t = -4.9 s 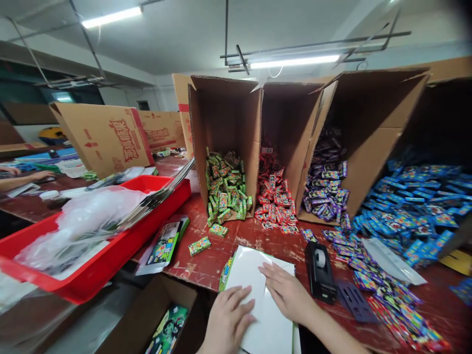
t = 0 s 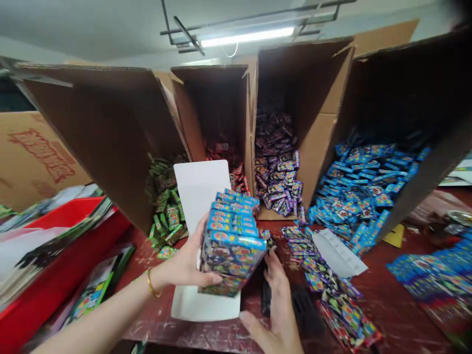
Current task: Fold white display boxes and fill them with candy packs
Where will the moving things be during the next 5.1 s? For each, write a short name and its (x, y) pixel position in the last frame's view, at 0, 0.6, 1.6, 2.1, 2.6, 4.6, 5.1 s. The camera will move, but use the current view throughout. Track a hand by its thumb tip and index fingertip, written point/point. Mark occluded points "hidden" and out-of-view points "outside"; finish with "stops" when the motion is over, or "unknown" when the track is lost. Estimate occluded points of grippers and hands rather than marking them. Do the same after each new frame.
white display box with green printed lid: (203, 290) (203, 290) (200, 279) (206, 279) (214, 279) stops
stack of multicolored candy packs: (231, 244) (202, 255) (194, 262) (205, 273) (212, 262) (212, 257) (212, 257)
stack of multicolored candy packs: hidden hidden hidden hidden hidden (464, 304) (364, 307)
left hand: (218, 282)/(219, 220) (189, 278)/(209, 231) (206, 254)/(211, 232) (213, 298)/(224, 273) (215, 294)/(225, 252) unknown
right hand: (252, 306)/(271, 263) (230, 304)/(232, 285) (235, 298)/(234, 274) unknown

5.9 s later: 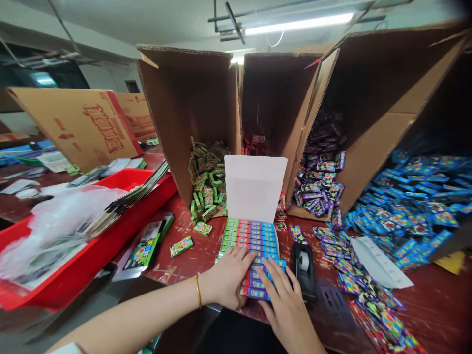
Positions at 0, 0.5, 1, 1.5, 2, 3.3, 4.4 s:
stack of multicolored candy packs: (252, 278) (244, 278) (248, 267) (251, 264) (252, 267) (246, 267) hidden
flat multicolored candy pack: hidden hidden (325, 282) (314, 228) (276, 225) (247, 250) hidden
left hand: (243, 302)/(258, 258) (221, 289)/(225, 271) (229, 276)/(230, 268) (251, 289)/(247, 248) (240, 285)/(247, 253) (213, 207)/(226, 201) (228, 289)/(224, 261)
right hand: (267, 296)/(256, 273) (267, 291)/(261, 285) (343, 303)/(352, 296) (303, 248)/(307, 237) (272, 239)/(273, 227) (286, 218)/(280, 215) (265, 302)/(283, 269)

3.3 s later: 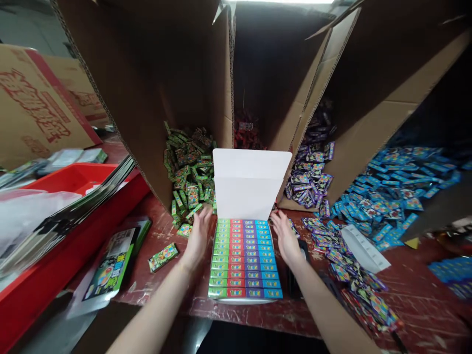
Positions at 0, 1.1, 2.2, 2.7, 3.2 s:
white display box with green printed lid: (245, 258) (245, 261) (236, 224) (236, 224) (240, 227)
left hand: (201, 212)/(215, 203) (226, 308)/(218, 276) (297, 291)/(298, 280) (301, 299)/(314, 294) (235, 236)/(238, 223)
right hand: (284, 217)/(274, 213) (266, 313)/(283, 274) (314, 281)/(308, 286) (323, 322)/(319, 327) (256, 210)/(235, 199)

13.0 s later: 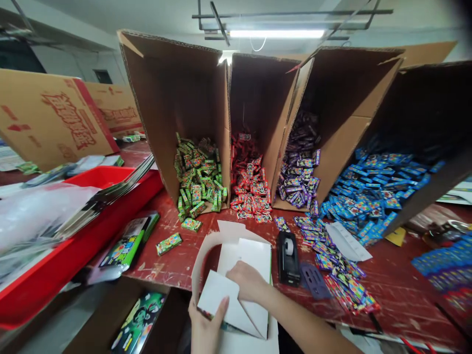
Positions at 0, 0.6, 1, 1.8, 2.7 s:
white display box with green printed lid: (236, 290) (244, 285) (242, 278) (238, 286) (237, 294)
left hand: (223, 296)/(202, 284) (235, 303)/(241, 281) (227, 270)/(216, 252) (218, 277)/(205, 259) (221, 296)/(217, 290)
right hand: (231, 277)/(230, 282) (250, 276)/(239, 259) (263, 276)/(280, 261) (260, 275)/(268, 261) (238, 301)/(275, 264)

